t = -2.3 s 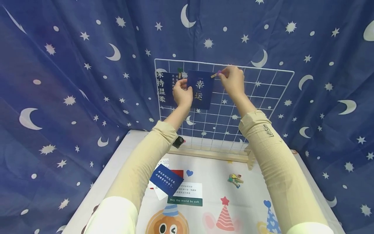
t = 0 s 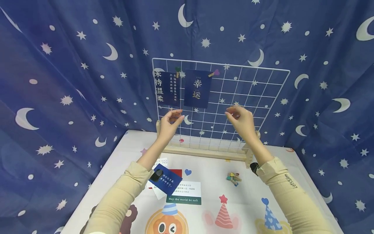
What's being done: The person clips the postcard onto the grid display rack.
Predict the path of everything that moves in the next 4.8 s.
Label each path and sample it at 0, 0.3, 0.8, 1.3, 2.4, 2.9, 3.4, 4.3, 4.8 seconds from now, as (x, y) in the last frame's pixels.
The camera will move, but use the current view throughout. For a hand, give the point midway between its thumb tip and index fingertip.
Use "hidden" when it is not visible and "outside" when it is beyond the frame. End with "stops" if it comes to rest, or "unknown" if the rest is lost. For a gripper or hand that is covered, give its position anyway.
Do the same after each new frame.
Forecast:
blue postcard with two lines of white text: (165, 179) (165, 179) (165, 179) (165, 179) (165, 179) (165, 179) (167, 179) (166, 178) (159, 175)
left hand: (182, 114) (181, 124) (174, 134) (165, 154) (156, 168) (156, 172) (156, 174) (156, 174) (150, 171)
right hand: (226, 111) (223, 122) (220, 148) (224, 161) (232, 170) (234, 172) (237, 175) stops

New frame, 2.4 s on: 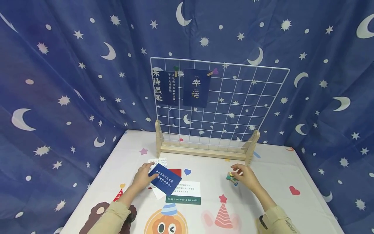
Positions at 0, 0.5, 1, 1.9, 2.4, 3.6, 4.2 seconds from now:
blue postcard with two lines of white text: (165, 179) (165, 179) (166, 179) (165, 178) (158, 175) (161, 168) (170, 164)
right hand: (231, 170) (234, 172) (236, 174) (238, 175) (239, 175) (241, 176) (239, 179)

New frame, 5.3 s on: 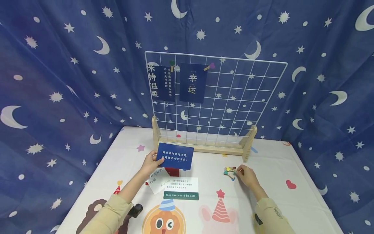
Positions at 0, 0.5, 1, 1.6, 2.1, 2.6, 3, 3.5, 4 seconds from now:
blue postcard with two lines of white text: (175, 157) (178, 160) (182, 164) (183, 162) (190, 155) (190, 147) (194, 143) (199, 135) (203, 125)
wooden clip with teal heart: hidden hidden (237, 168) (238, 162) (237, 161) (234, 162) (233, 159) (235, 157) (238, 154)
left hand: (162, 157) (164, 157) (170, 165) (171, 161) (177, 155) (178, 148) (181, 143) (185, 135) (190, 127)
right hand: (237, 172) (237, 168) (236, 165) (234, 160) (234, 160) (232, 159) (233, 157) (235, 154) (237, 152)

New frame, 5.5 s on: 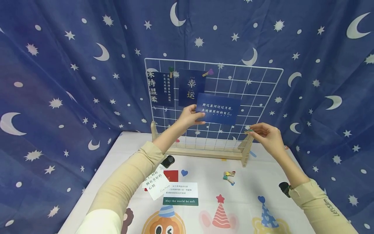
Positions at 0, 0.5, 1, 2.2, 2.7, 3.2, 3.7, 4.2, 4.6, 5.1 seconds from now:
blue postcard with two lines of white text: (217, 109) (223, 104) (226, 100) (229, 93) stops
wooden clip with teal heart: (248, 131) (251, 120) (250, 106) (254, 79) (255, 77) (252, 78) stops
left hand: (201, 110) (206, 105) (210, 102) (214, 95) (215, 93) (217, 92) (217, 92) (214, 94) (210, 95) (206, 94)
right hand: (250, 130) (254, 117) (253, 104) (257, 73) (257, 72) (254, 72) (252, 73) (252, 73) (255, 73) (259, 72)

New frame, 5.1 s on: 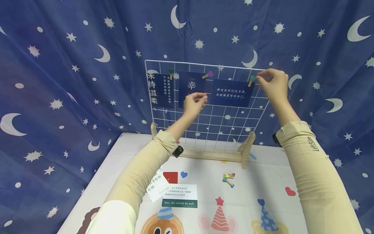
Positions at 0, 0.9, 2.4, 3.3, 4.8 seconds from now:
left hand: (206, 96) (197, 101) (170, 141) (157, 167) (147, 178)
right hand: (258, 74) (260, 85) (245, 138) (236, 167) (232, 177)

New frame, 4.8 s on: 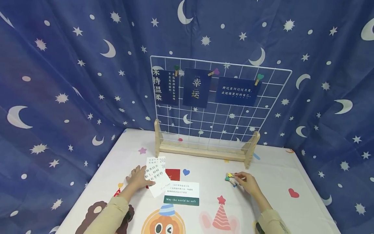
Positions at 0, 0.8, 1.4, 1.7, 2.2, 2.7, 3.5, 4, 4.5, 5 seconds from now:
white postcard with three lines of dark characters: (157, 179) (156, 179) (154, 175) (156, 172) (162, 168) (159, 166) (161, 163) (164, 164) stops
wooden clip with blue heart: hidden hidden hidden hidden hidden hidden (235, 180) (240, 174) (238, 169) (237, 169)
left hand: (149, 175) (147, 175) (146, 170) (148, 164) (156, 164) (155, 167) (156, 163) (158, 161) stops
right hand: (235, 177) (235, 177) (234, 181) (233, 182) (233, 184) (235, 185) (238, 181) (242, 174) (238, 170) (238, 170)

